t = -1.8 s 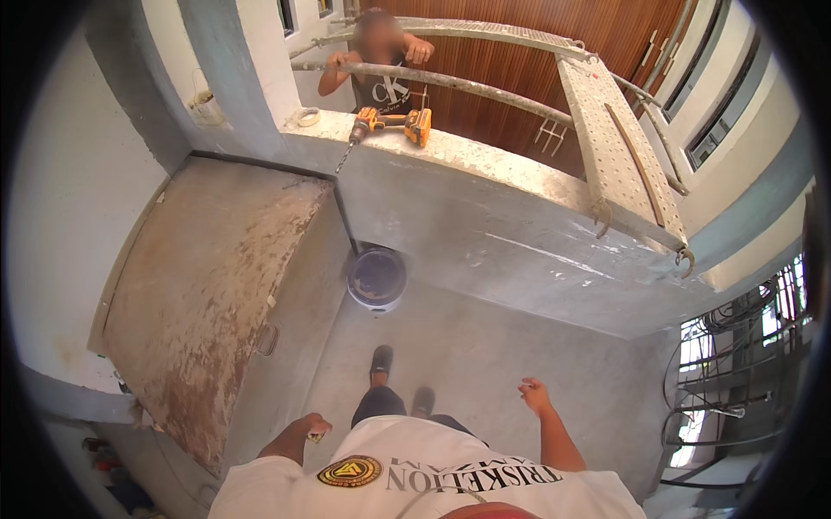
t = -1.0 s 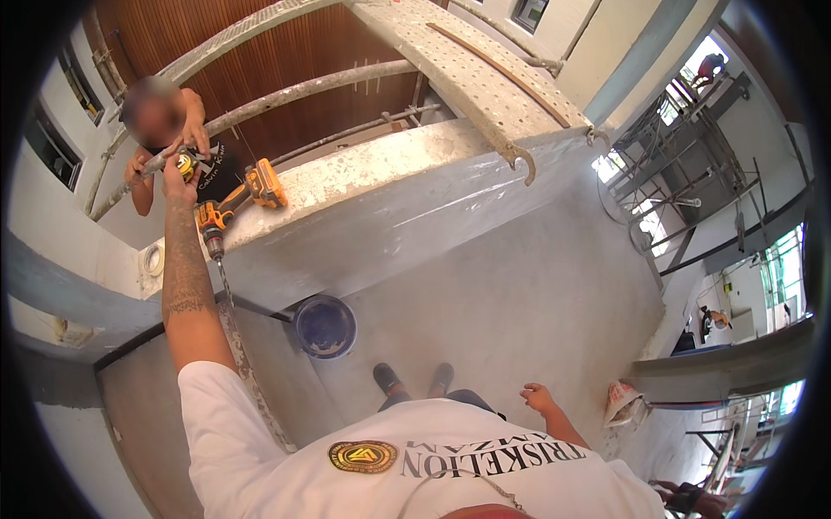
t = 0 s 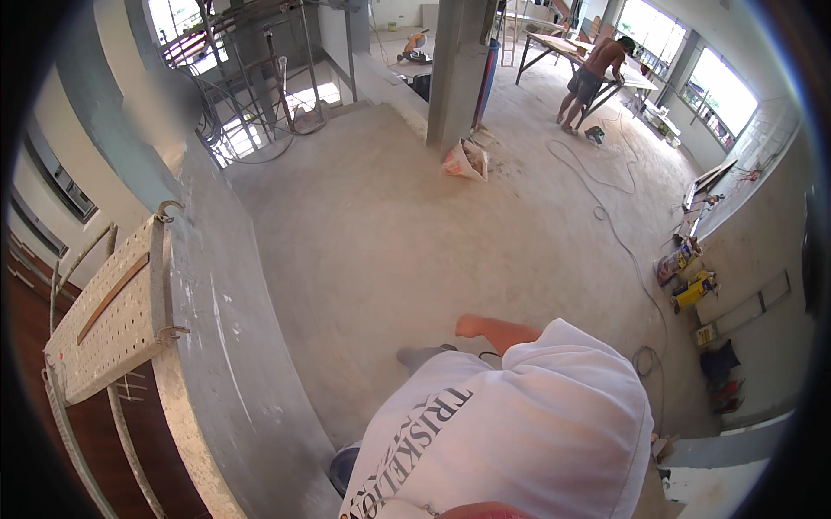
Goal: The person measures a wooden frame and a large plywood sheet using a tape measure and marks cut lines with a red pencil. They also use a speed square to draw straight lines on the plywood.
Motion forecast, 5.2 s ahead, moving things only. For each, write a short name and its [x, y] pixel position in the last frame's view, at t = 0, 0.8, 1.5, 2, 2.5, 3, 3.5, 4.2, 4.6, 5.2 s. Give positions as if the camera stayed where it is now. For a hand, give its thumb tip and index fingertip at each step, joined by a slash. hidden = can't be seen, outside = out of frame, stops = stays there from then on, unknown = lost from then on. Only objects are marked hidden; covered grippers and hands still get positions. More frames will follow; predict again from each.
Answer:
left hand: [330, 429]/[329, 425] [278, 396]/[278, 394] outside [195, 516]/[192, 515] [201, 509]/[204, 513] [207, 513]/[210, 517] [201, 512]/[208, 516] [208, 511]/[210, 513] [212, 517]/[215, 518] [217, 518]/[219, 518]
right hand: [458, 340]/[463, 333] [457, 306]/[457, 306] [287, 225]/[280, 219] [156, 383]/[134, 376] [154, 385]/[134, 371] [157, 389]/[137, 372] [163, 388]/[141, 369] [162, 392]/[135, 370] [165, 385]/[132, 372] [163, 401]/[134, 387]

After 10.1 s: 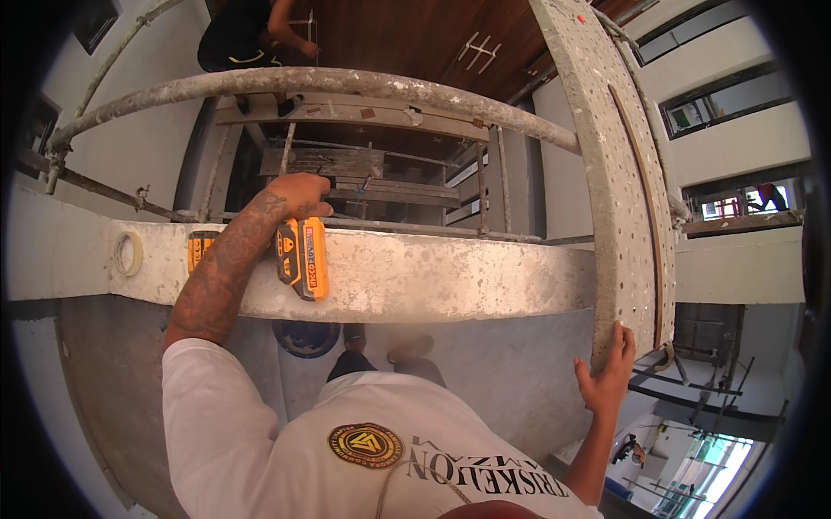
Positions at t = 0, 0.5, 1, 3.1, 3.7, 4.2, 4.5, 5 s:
left hand: [328, 212]/[322, 193] [329, 210]/[322, 189] [332, 209]/[324, 186] [367, 309]/[319, 284] [217, 84]/[176, 127] [542, 395]/[528, 368] [605, 431]/[602, 409] [623, 483]/[625, 477]

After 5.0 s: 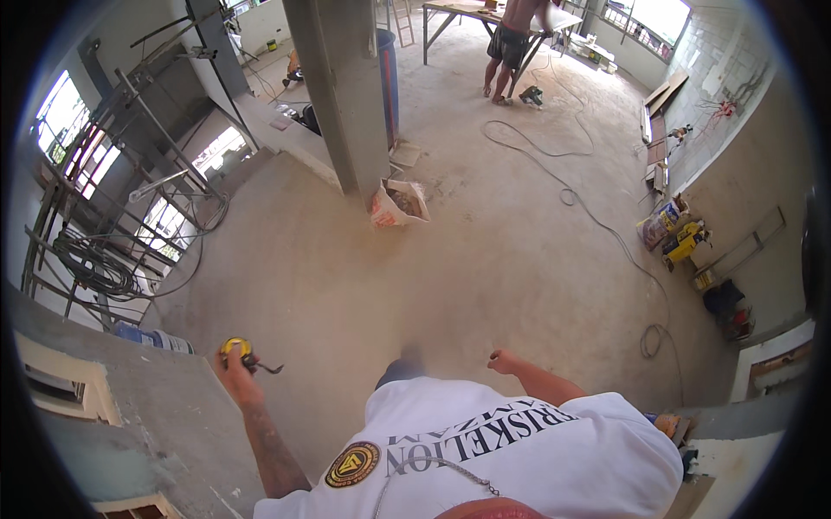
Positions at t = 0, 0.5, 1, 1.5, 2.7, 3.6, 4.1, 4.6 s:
yellow tape measure: [236, 352] [520, 146] [496, 66] [473, 26] outside outside outside outside
left hand: [232, 349]/[226, 346] [518, 150]/[519, 144] [497, 64]/[494, 59] [469, 26]/[468, 29] outside outside outside outside
right hand: [485, 367]/[488, 359] [548, 171]/[538, 169] [495, 64]/[487, 65] [471, 25]/[468, 23] outside outside outside outside

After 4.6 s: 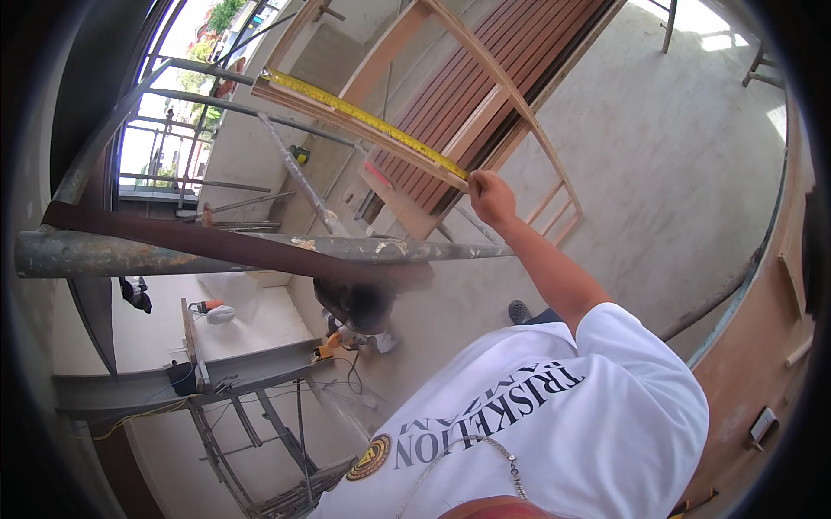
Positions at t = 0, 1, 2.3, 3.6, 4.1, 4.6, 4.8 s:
yellow tape measure: [471, 180] [462, 181] [468, 189] [470, 187] [473, 183] [493, 197] [550, 234]
left hand: [435, 374]/[432, 368] [443, 385]/[439, 379] [445, 385]/[441, 378] [446, 388]/[443, 383] [446, 383]/[443, 378] [449, 379]/[448, 372] [446, 377]/[446, 369]
right hand: [471, 180]/[472, 183] [459, 179]/[464, 180] [465, 186]/[468, 190] [467, 184]/[468, 187] [468, 182]/[469, 184] [492, 196]/[493, 199] [550, 229]/[547, 233]

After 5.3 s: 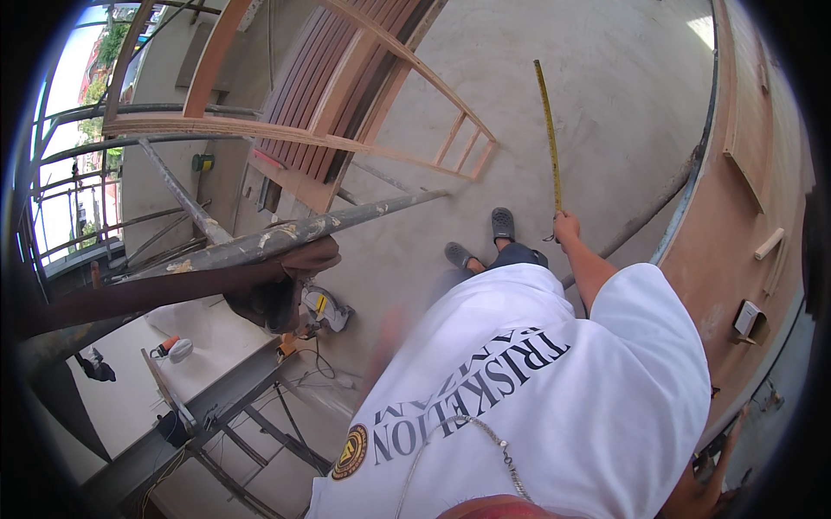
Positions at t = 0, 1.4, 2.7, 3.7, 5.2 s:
yellow tape measure: [558, 221] [557, 179] [600, 162] [471, 182] [456, 146]
left hand: [411, 315]/[406, 305] [439, 209]/[438, 205] [507, 12]/outside [477, 175]/[474, 183] [458, 144]/[447, 143]
right hand: [558, 212]/[557, 216] [551, 168]/[550, 174] [598, 153]/[596, 159] [484, 169]/[480, 176] [503, 183]/[497, 184]

